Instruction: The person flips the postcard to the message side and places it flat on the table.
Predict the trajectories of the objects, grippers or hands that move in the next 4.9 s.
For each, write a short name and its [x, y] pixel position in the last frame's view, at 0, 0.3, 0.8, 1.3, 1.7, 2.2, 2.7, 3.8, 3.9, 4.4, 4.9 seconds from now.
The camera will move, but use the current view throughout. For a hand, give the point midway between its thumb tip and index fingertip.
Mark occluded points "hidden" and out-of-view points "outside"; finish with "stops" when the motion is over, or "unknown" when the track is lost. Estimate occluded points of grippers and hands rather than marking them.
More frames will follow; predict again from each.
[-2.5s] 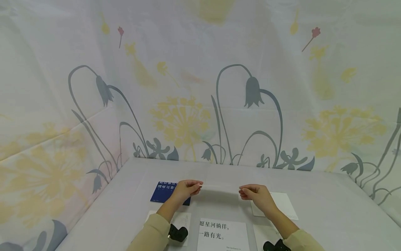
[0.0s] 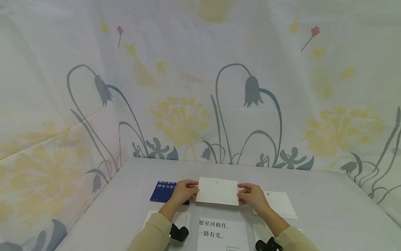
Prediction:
left hand: [201, 186] [201, 187] [201, 191] [202, 192] [202, 192] [202, 193] [202, 191] [205, 197] [206, 198] [208, 202] [207, 210]
right hand: [239, 190] [238, 192] [238, 195] [238, 197] [238, 197] [238, 198] [236, 196] [234, 202] [234, 203] [234, 206] [234, 213]

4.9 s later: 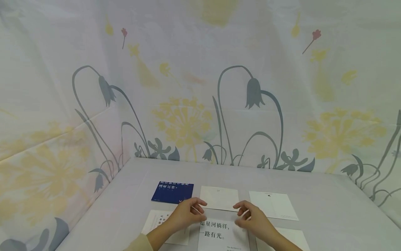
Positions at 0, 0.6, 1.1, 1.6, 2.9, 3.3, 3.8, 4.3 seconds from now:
left hand: [208, 211] [209, 224] [207, 235] [205, 239] [206, 238] [208, 233] [207, 225] [205, 220]
right hand: [235, 213] [235, 228] [236, 241] [235, 243] [236, 241] [237, 228] [240, 220] [244, 225]

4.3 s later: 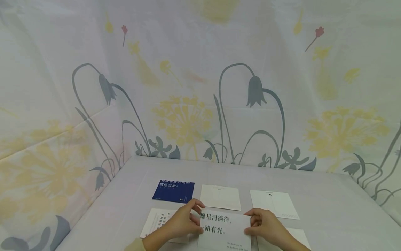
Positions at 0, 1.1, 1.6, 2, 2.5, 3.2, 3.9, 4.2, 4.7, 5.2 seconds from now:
white postcard with two lines of black Chinese text: [225, 230] [223, 224] [223, 221] [224, 217] [224, 218] [223, 220] [223, 223] [222, 223] [222, 222] [221, 227]

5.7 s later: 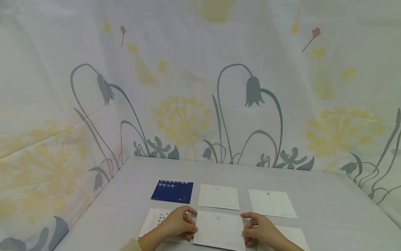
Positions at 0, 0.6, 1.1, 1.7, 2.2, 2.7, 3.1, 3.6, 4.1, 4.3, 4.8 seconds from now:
left hand: [200, 221] [200, 222] [200, 223] [199, 220] [199, 216] [197, 210] [192, 207] [188, 202] [183, 198] [179, 197] [173, 191]
right hand: [243, 224] [243, 226] [243, 226] [242, 223] [237, 218] [229, 210] [222, 206] [214, 202] [209, 199] [206, 198] [201, 193]

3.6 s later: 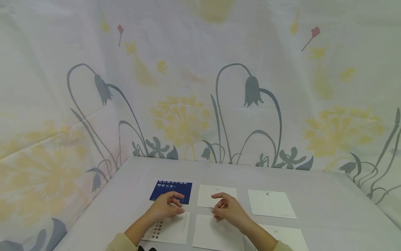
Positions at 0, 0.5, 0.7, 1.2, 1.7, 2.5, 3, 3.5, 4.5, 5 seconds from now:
left hand: [187, 203] [182, 199] [178, 198] [172, 192] [163, 188] [159, 192] [160, 194] [160, 193] [161, 193] [161, 189]
right hand: [213, 202] [207, 200] [205, 198] [200, 193] [197, 189] [189, 186] [188, 192] [187, 194] [188, 193] [189, 190]

